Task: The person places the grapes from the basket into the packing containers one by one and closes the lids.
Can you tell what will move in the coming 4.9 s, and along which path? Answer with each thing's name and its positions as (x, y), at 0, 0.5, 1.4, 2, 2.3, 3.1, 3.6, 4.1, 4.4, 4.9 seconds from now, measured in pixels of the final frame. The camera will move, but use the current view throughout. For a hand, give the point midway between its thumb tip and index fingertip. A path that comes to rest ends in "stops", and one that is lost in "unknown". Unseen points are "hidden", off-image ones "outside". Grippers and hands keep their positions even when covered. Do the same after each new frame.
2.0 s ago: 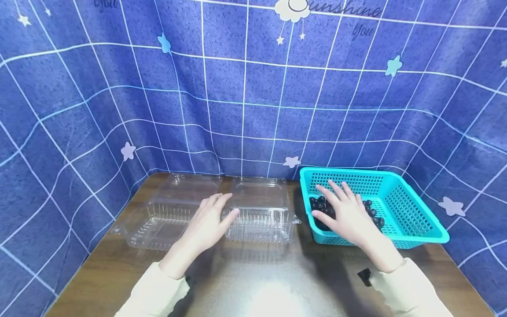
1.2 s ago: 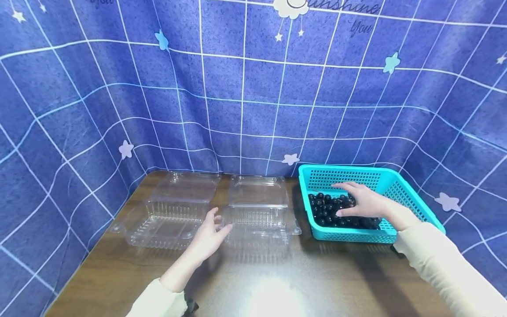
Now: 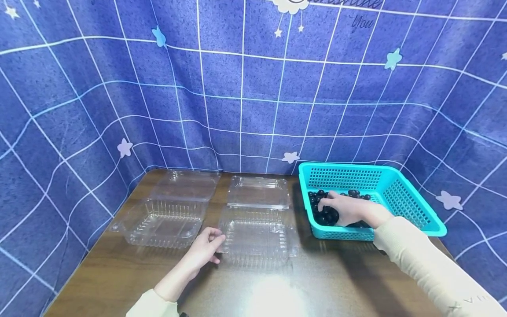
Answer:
bunch of black grapes: (331, 210) (331, 209) (330, 208) (332, 206) (333, 200) (328, 184) (320, 176) (309, 172) (298, 171) (281, 177)
right hand: (323, 217) (324, 218) (332, 212) (338, 203) (341, 197) (339, 181) (335, 173) (325, 170) (319, 172) (300, 181)

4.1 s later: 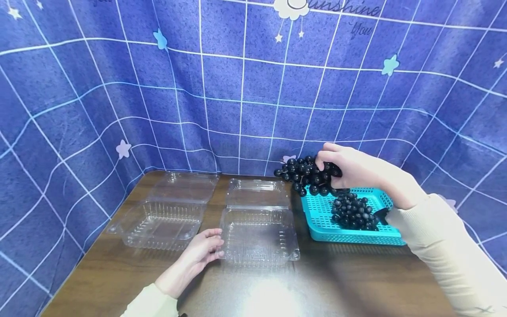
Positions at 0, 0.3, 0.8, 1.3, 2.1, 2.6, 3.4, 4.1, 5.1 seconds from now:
bunch of black grapes: (311, 175) (301, 174) (282, 180) (269, 191) (257, 208) (254, 219) (251, 230) stops
right hand: (325, 173) (318, 175) (300, 183) (284, 197) (271, 217) (264, 230) (257, 244) (258, 244) (260, 242)

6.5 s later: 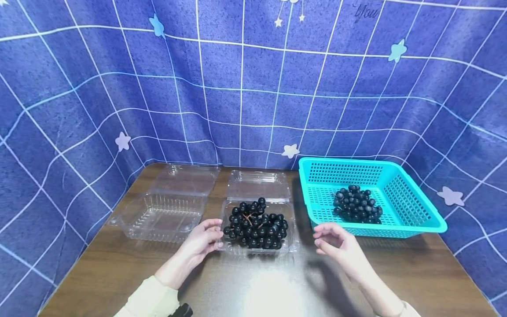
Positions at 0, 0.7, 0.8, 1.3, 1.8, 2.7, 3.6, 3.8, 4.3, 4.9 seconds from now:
left hand: (217, 229) (217, 228) (217, 228) (218, 229) (217, 227) (221, 200) (223, 161) (223, 161) (221, 165) (222, 175)
right hand: (309, 237) (296, 240) (294, 239) stops

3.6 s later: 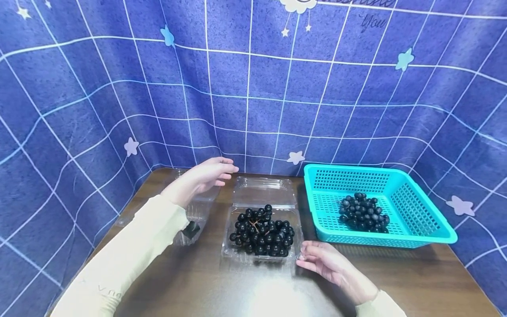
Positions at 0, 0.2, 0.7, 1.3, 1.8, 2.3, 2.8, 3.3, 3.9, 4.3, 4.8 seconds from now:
left hand: (229, 166) (229, 166) (226, 170) (228, 180) (232, 190) (232, 190) (231, 185) (232, 179) (230, 172) (229, 168) (228, 166)

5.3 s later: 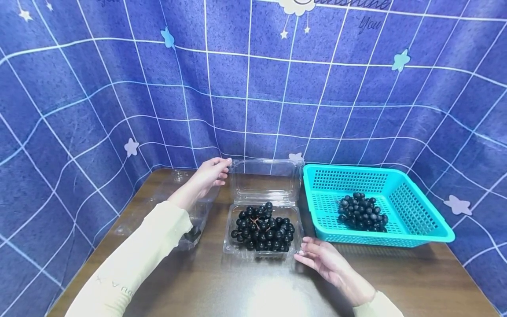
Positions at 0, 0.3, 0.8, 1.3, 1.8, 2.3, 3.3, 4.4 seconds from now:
clear plastic clamshell container: (264, 213) (264, 214) (265, 215) (265, 218) (264, 220) (265, 222) (265, 226) (264, 228)
left hand: (226, 163) (226, 166) (227, 172) (230, 180) (230, 188) (228, 195) (226, 219) (226, 242)

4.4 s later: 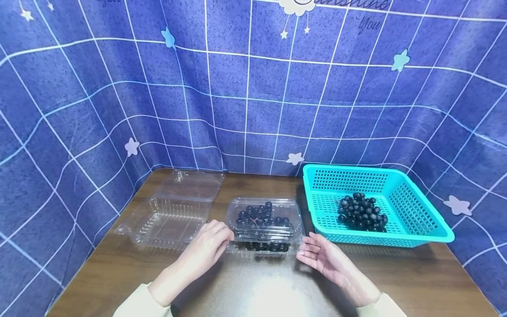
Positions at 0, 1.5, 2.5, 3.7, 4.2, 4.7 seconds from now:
left hand: (225, 241) (228, 253) (221, 237) (224, 244) stops
right hand: (301, 236) (296, 243) (295, 247) stops

